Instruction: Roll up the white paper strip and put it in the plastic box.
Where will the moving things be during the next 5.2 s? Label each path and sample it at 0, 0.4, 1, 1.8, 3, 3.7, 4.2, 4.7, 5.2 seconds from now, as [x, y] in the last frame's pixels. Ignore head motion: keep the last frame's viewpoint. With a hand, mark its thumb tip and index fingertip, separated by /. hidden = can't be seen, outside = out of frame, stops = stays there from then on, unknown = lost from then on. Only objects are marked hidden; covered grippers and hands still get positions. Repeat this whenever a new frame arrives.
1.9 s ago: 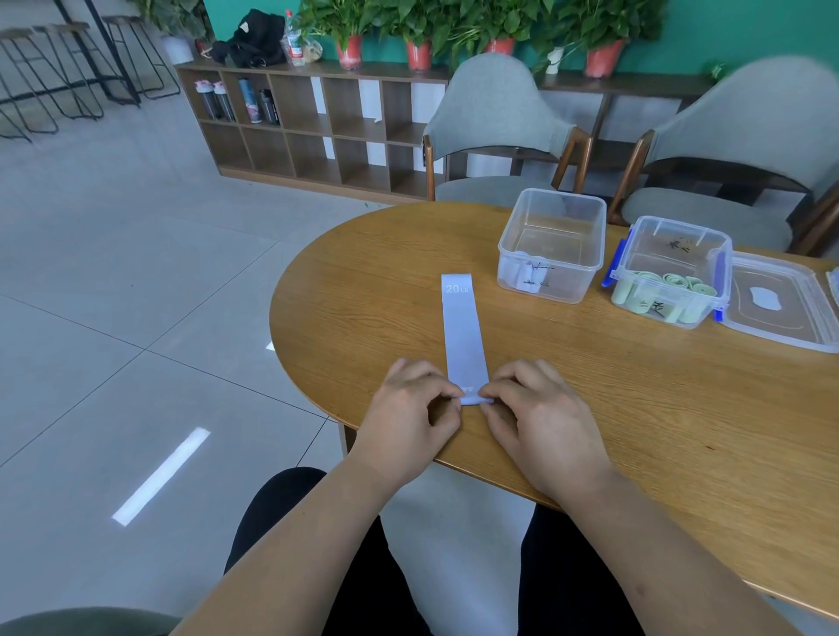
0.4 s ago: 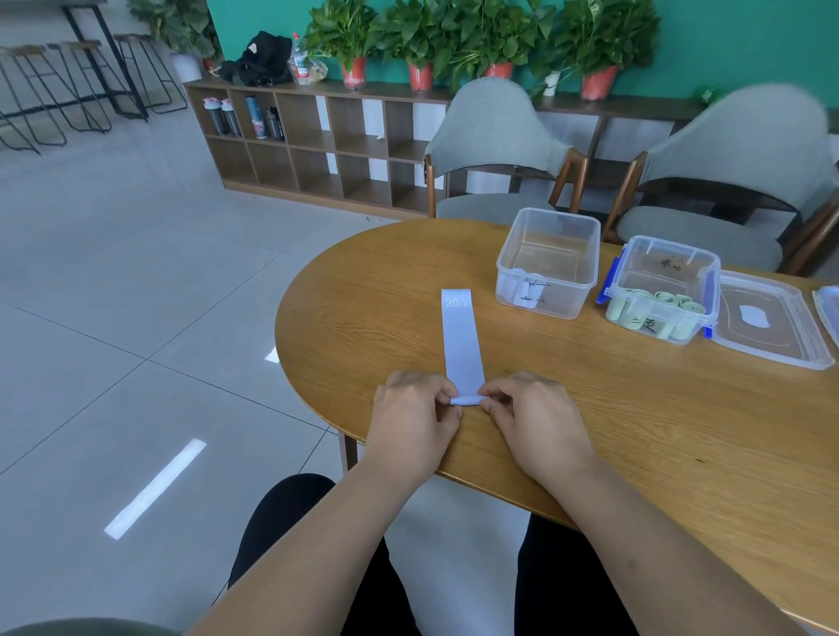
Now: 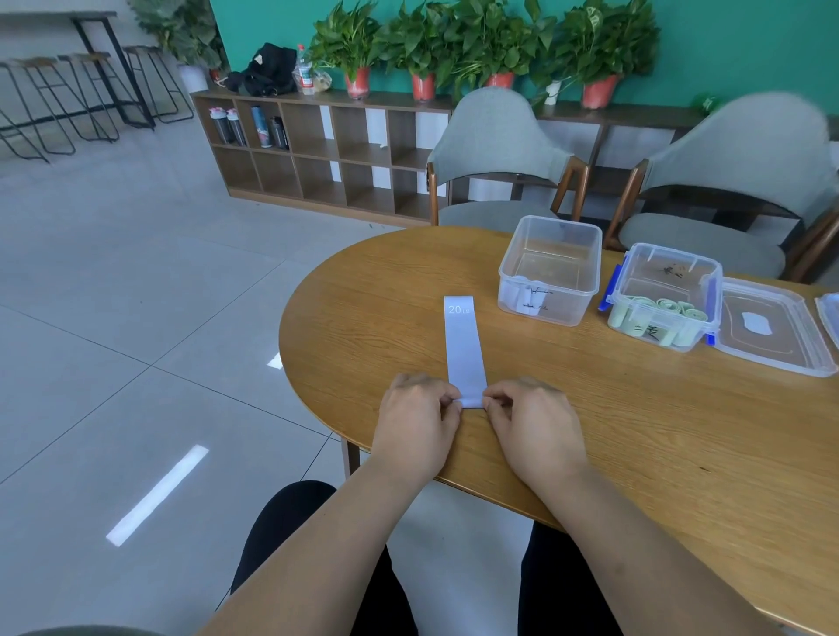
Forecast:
left hand: [457, 399]/[460, 394] [455, 402]/[459, 392] [452, 389]/[458, 381] [450, 382]/[457, 373] [457, 410]/[461, 395] [453, 399]/[463, 383] [457, 393]/[463, 379] [459, 387]/[464, 380] [452, 393]/[457, 380]
right hand: [488, 399]/[485, 395] [489, 401]/[485, 393] [489, 381]/[482, 379] [488, 375]/[485, 368] [497, 405]/[495, 392] [500, 394]/[494, 381] [500, 391]/[493, 372] [498, 384]/[493, 377] [495, 396]/[490, 382]

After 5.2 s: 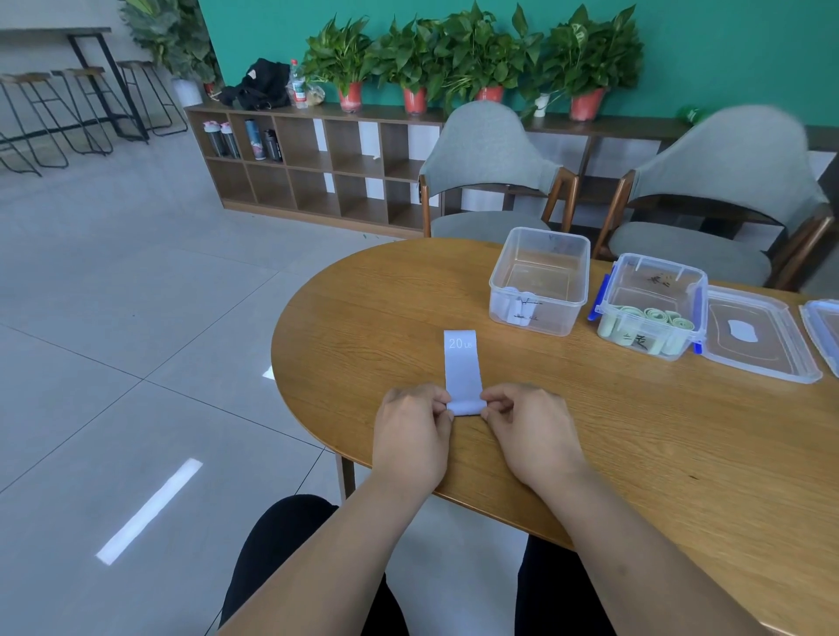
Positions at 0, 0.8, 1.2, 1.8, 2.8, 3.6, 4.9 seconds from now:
right hand: [487, 408]/[482, 394] [488, 406]/[482, 391] [487, 399]/[485, 388] [490, 407]/[485, 392] [493, 400]/[490, 385] [491, 396]/[486, 384] [496, 394]/[487, 385]

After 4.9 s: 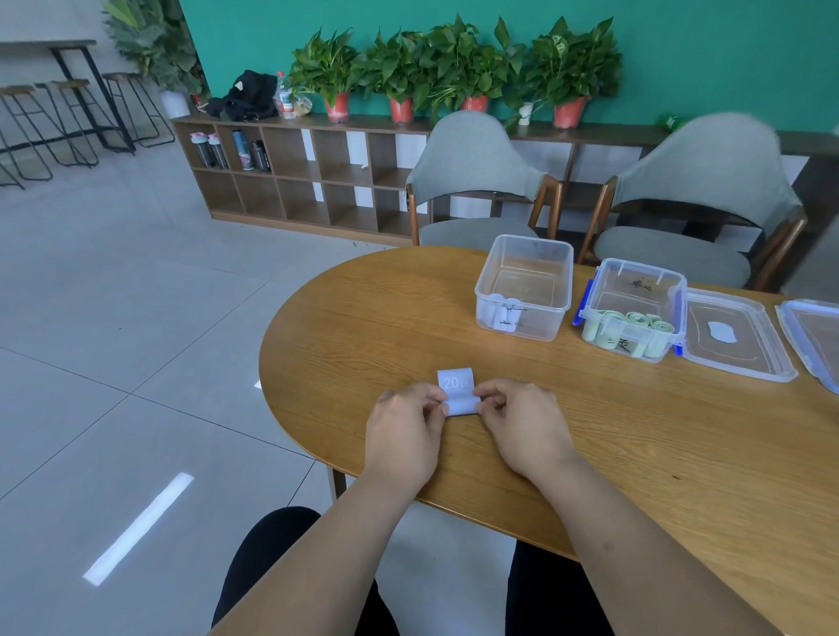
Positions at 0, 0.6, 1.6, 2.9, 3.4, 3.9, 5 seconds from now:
pale blue-white strip: [459, 395] [459, 395] [456, 382] [481, 360] [531, 320] [551, 266] [526, 318]
left hand: [443, 401]/[446, 393] [441, 395]/[444, 386] [441, 389]/[445, 373] [486, 366]/[483, 358] [530, 334]/[528, 320] [536, 292]/[528, 258] [512, 309]/[512, 298]
right hand: [483, 400]/[474, 392] [481, 391]/[475, 390] [471, 377]/[469, 366] [487, 383]/[491, 369] [525, 335]/[521, 316] [552, 261]/[551, 255] [536, 310]/[525, 305]

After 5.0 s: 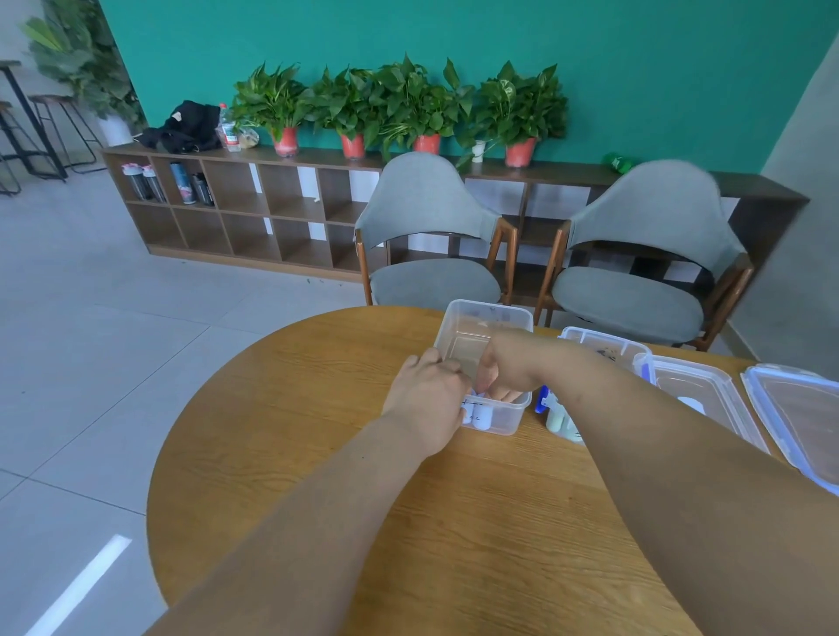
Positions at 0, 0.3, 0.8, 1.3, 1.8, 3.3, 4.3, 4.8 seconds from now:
left hand: [466, 403]/[466, 387] [462, 401]/[466, 387] [459, 399]/[467, 383] [458, 395]/[466, 377] [502, 407]/[513, 382] outside outside outside
right hand: [494, 400]/[481, 394] [500, 396]/[483, 386] [500, 394]/[485, 384] [503, 386]/[488, 374] [581, 376]/[553, 378] outside outside outside

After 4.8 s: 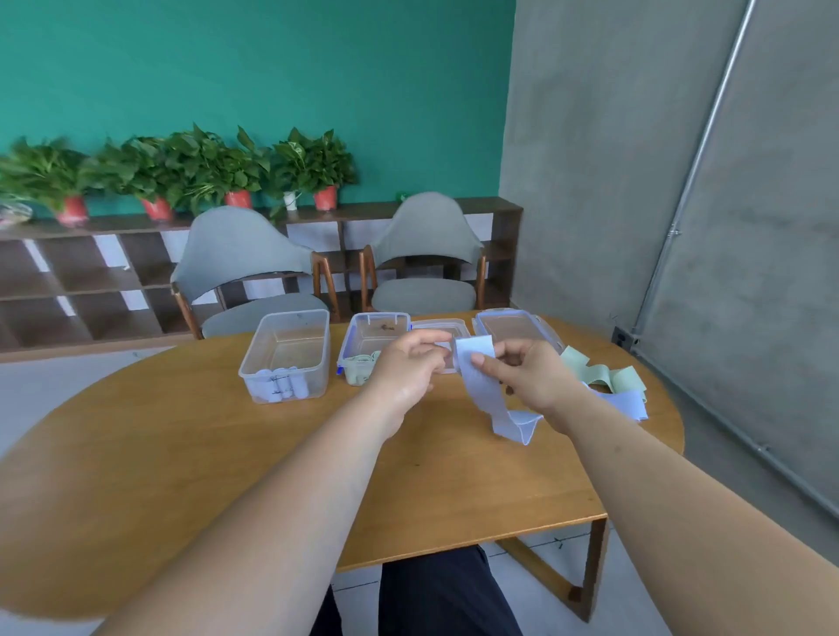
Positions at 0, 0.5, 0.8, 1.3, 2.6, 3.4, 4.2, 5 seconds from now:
pale blue-white strip: [493, 396] [360, 405] [256, 407] [137, 412] [202, 473] [197, 459] [181, 455] [178, 460]
left hand: [441, 356]/[452, 333] [320, 329]/[323, 327] [221, 335]/[221, 334] [84, 315]/[99, 315] [174, 449]/[182, 417] [170, 442]/[166, 416] [180, 504]/[178, 481] [185, 531]/[185, 519]
right hand: [474, 358]/[485, 373] [332, 341]/[355, 355] [240, 345]/[242, 350] [107, 316]/[104, 320] [207, 438]/[190, 415] [203, 428]/[199, 408] [200, 501]/[202, 468] [215, 520]/[213, 518]

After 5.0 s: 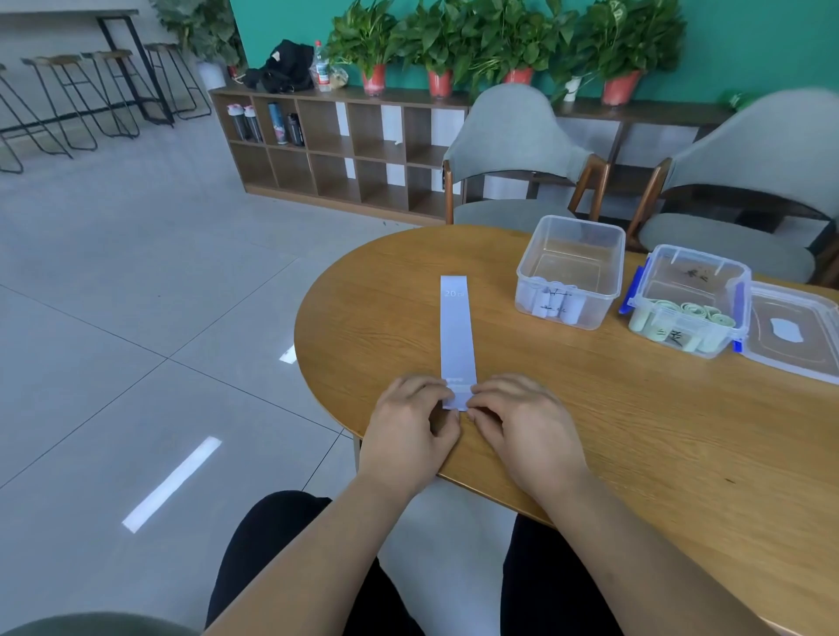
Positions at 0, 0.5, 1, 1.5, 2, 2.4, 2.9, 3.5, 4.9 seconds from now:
left hand: [451, 411]/[450, 399] [449, 412]/[450, 404] [454, 418]/[454, 410] [450, 419]/[453, 418] [452, 413]/[453, 410] [453, 413]/[453, 411] [454, 413]/[458, 411] [448, 401]/[457, 404] [445, 396]/[453, 392]
right hand: [475, 414]/[472, 411] [480, 417]/[479, 410] [485, 421]/[485, 421] [483, 420]/[482, 420] [482, 413]/[480, 411] [481, 417]/[481, 412] [481, 411]/[480, 411] [479, 402]/[476, 403] [477, 397]/[481, 396]

